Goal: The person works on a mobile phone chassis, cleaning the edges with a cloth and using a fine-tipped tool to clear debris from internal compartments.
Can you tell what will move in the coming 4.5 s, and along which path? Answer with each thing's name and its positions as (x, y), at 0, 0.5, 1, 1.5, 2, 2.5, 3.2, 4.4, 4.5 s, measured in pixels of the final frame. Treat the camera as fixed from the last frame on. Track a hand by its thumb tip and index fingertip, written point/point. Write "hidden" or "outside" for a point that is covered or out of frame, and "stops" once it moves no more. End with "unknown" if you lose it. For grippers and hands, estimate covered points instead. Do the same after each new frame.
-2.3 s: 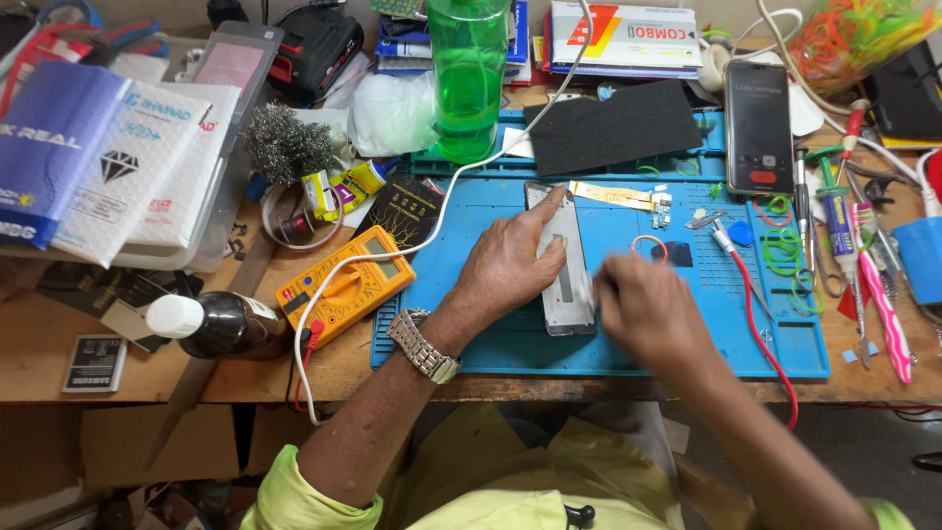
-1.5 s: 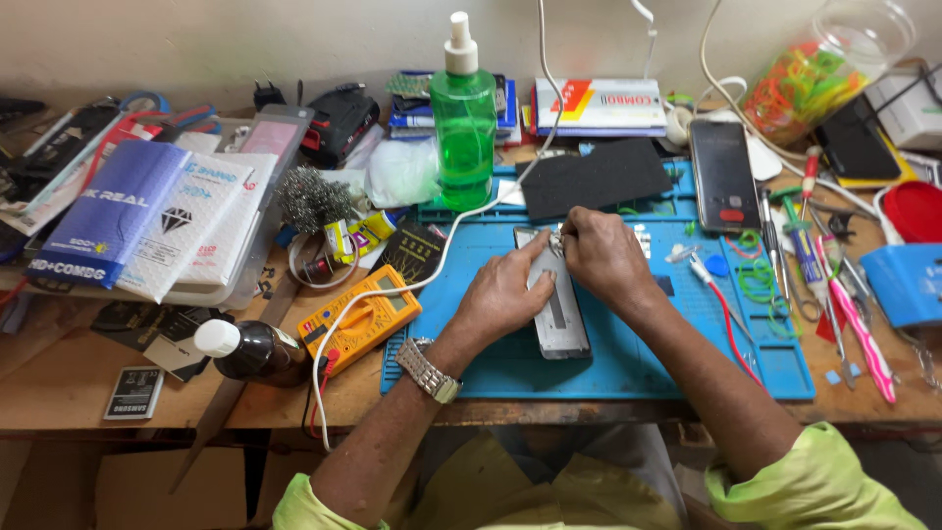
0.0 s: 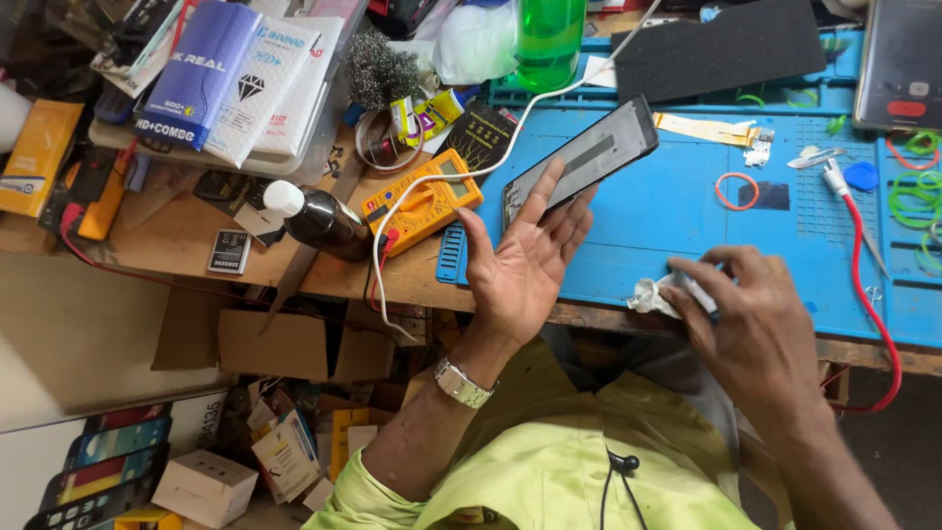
silver phone chassis with black rim: (580, 159) (589, 129) (604, 112) (622, 171) (650, 232) (640, 232) (630, 227) stops
crumpled white cloth: (658, 296) (572, 286) (596, 293) (742, 269) (782, 258) stops
thin metal fine-tipped tool: (870, 246) (870, 246) (870, 246) (846, 277) (824, 306) (803, 333) (671, 237) hidden hidden
left hand: (450, 208)/(566, 163) (429, 233)/(555, 151) (431, 234)/(567, 132) (544, 222)/(603, 162) (643, 273)/(651, 223) (705, 376)/(731, 337) (590, 303)/(554, 225) (586, 301)/(557, 238) (588, 303)/(556, 239)
right hand: (675, 300)/(685, 267) (587, 288)/(590, 273) (624, 309)/(618, 284) (817, 292)/(789, 253) (892, 247)/(888, 229) (769, 377)/(769, 343) (632, 232)/(635, 210) (601, 238)/(593, 212) (605, 241)/(591, 217)

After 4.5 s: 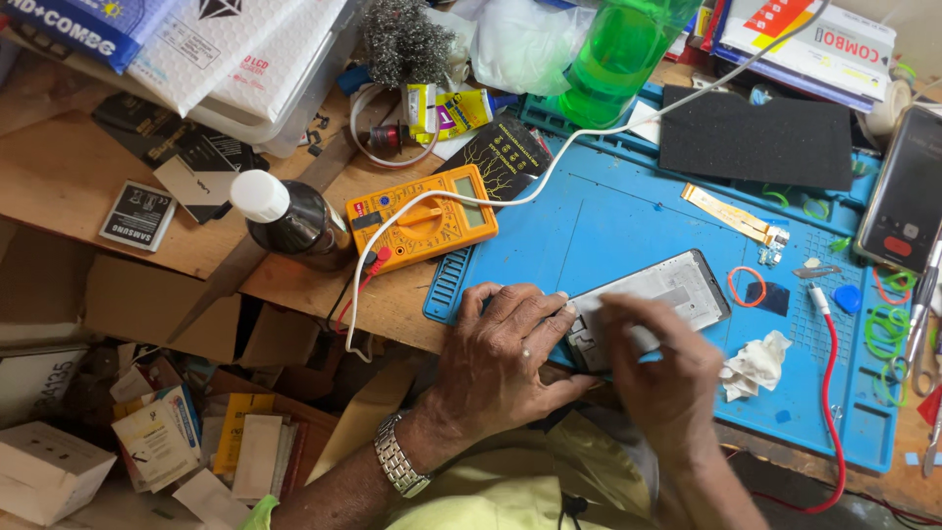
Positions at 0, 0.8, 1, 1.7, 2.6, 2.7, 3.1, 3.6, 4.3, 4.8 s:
thin metal fine-tipped tool: hidden (669, 347) (670, 349) (661, 329) (692, 323) (664, 343) (684, 342) (667, 331) (680, 308) (713, 273)
left hand: (589, 386)/(568, 310) (583, 384)/(569, 310) (585, 384)/(570, 312) (588, 387)/(581, 292) stops
right hand: (613, 320)/(607, 294) (632, 316)/(629, 290) (637, 316)/(635, 291) (638, 292)/(643, 272) (648, 315)/(644, 285) (645, 315)/(640, 287) (643, 310)/(638, 282) (653, 297)/(653, 277) (663, 275)/(657, 257) (657, 269)/(656, 252)

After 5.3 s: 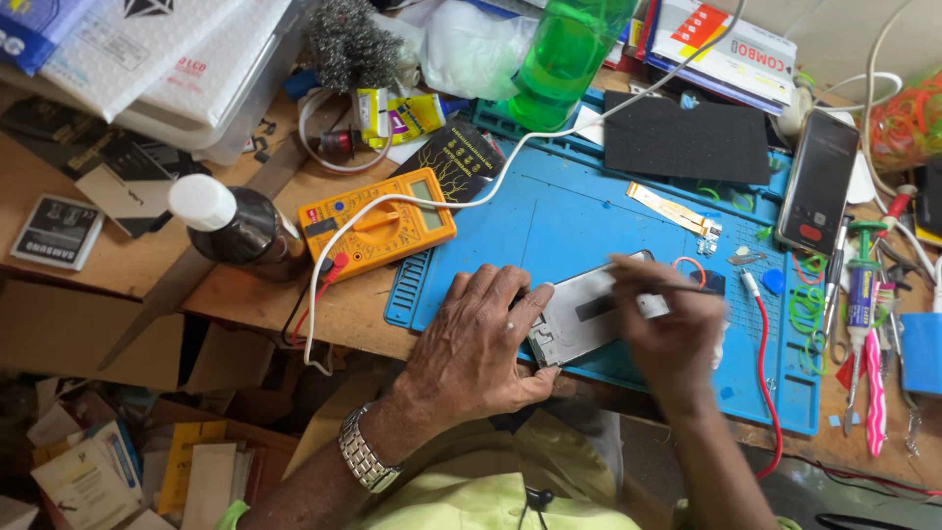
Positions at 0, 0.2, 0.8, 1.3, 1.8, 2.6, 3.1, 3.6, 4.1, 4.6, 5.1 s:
thin metal fine-tipped tool: (670, 287) (636, 330) (646, 346) (631, 355) (663, 327) (704, 284) (698, 287) (661, 311) (665, 306) (644, 312) (800, 257)
left hand: (550, 380)/(543, 289) (549, 380)/(542, 290) (549, 378)/(543, 288) (548, 378)/(542, 288) (546, 376)/(541, 287) (564, 385)/(558, 282) (565, 374)/(560, 294) (566, 374)/(561, 295) (566, 374)/(564, 296) (565, 375)/(561, 297) (564, 367)/(564, 289)
right hand: (614, 279)/(611, 258) (612, 305)/(606, 280) (607, 313)/(600, 289) (599, 313)/(592, 289) (629, 290)/(630, 270) (646, 273)/(645, 263) (648, 275)/(652, 262) (633, 281)/(637, 267) (633, 281)/(635, 270) (625, 283)/(628, 270) (750, 290)/(795, 243)

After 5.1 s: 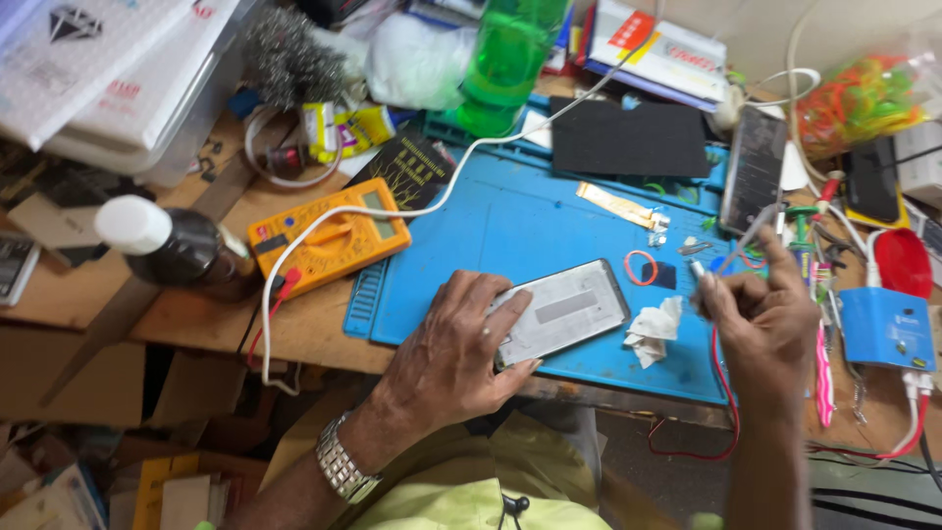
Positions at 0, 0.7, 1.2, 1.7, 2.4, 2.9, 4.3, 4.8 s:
crumpled white cloth: (653, 331) (595, 321) (581, 304) (699, 288) hidden outside outside outside
thin metal fine-tipped tool: (740, 244) (738, 304) stops
left hand: (530, 368)/(524, 293) (512, 368)/(507, 279) (511, 371)/(510, 274) (517, 373)/(508, 274) (603, 187)/(608, 187) (639, 6)/outside outside outside
right hand: (700, 279)/(736, 232) (552, 290)/(543, 278) (551, 287)/(544, 276) (673, 268)/(668, 249) (685, 228)/(677, 205) outside outside outside

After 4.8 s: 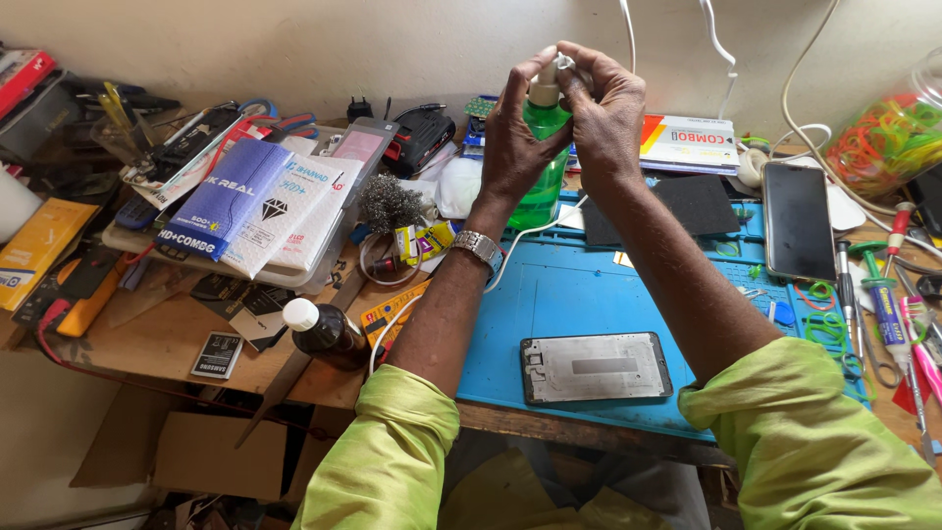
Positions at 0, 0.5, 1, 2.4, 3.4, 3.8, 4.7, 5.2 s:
silver phone chassis with black rim: (596, 368) (596, 368) (584, 370) (573, 378) (590, 374) (591, 375) (588, 377) (592, 358)
crumpled white cloth: (562, 63) (643, 224) (635, 338) (538, 344) (578, 340) (552, 342) (606, 350) (514, 335)
left hand: (591, 121)/(547, 54) (548, 134)/(528, 141) (551, 408)/(553, 335) (542, 410)/(525, 306) (543, 407)/(505, 292) (547, 407)/(501, 290) (547, 408)/(501, 294) (530, 405)/(525, 376)
right hand: (563, 76)/(565, 50) (650, 227)/(643, 223) (639, 337)/(640, 330) (552, 341)/(547, 334) (581, 338)/(576, 331) (558, 339)/(555, 331) (607, 346)/(607, 338) (522, 339)/(516, 332)

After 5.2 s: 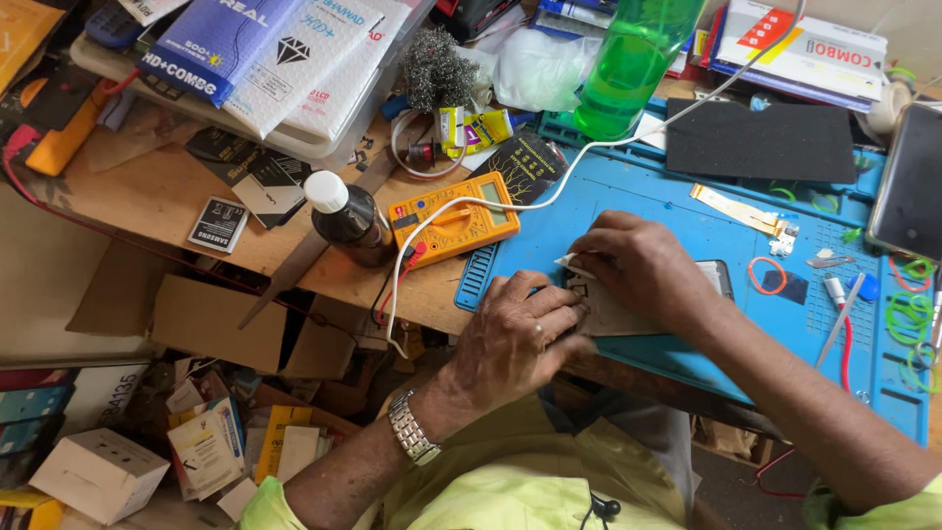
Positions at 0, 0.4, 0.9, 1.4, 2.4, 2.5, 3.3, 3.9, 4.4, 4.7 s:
crumpled white cloth: (570, 264) (592, 244) (562, 247) (570, 238) (611, 213) (587, 247) (568, 261) (699, 247) (720, 311) (720, 311)
left hand: (580, 348)/(582, 315) (585, 347)/(580, 305) (570, 325)/(576, 301) (570, 324)/(578, 302) (574, 327)/(580, 299) (575, 326)/(581, 299) (568, 323)/(579, 300) (572, 324)/(572, 285) (581, 322)/(571, 237) (575, 335)/(568, 238)
right hand: (579, 270)/(572, 260) (594, 244)/(591, 236) (567, 243)/(565, 236) (571, 233)/(570, 225) (610, 214)/(603, 204) (601, 241)/(589, 230) (583, 256)/(572, 247) (703, 249)/(702, 231) (831, 347)/(851, 325) (867, 349)/(891, 306)

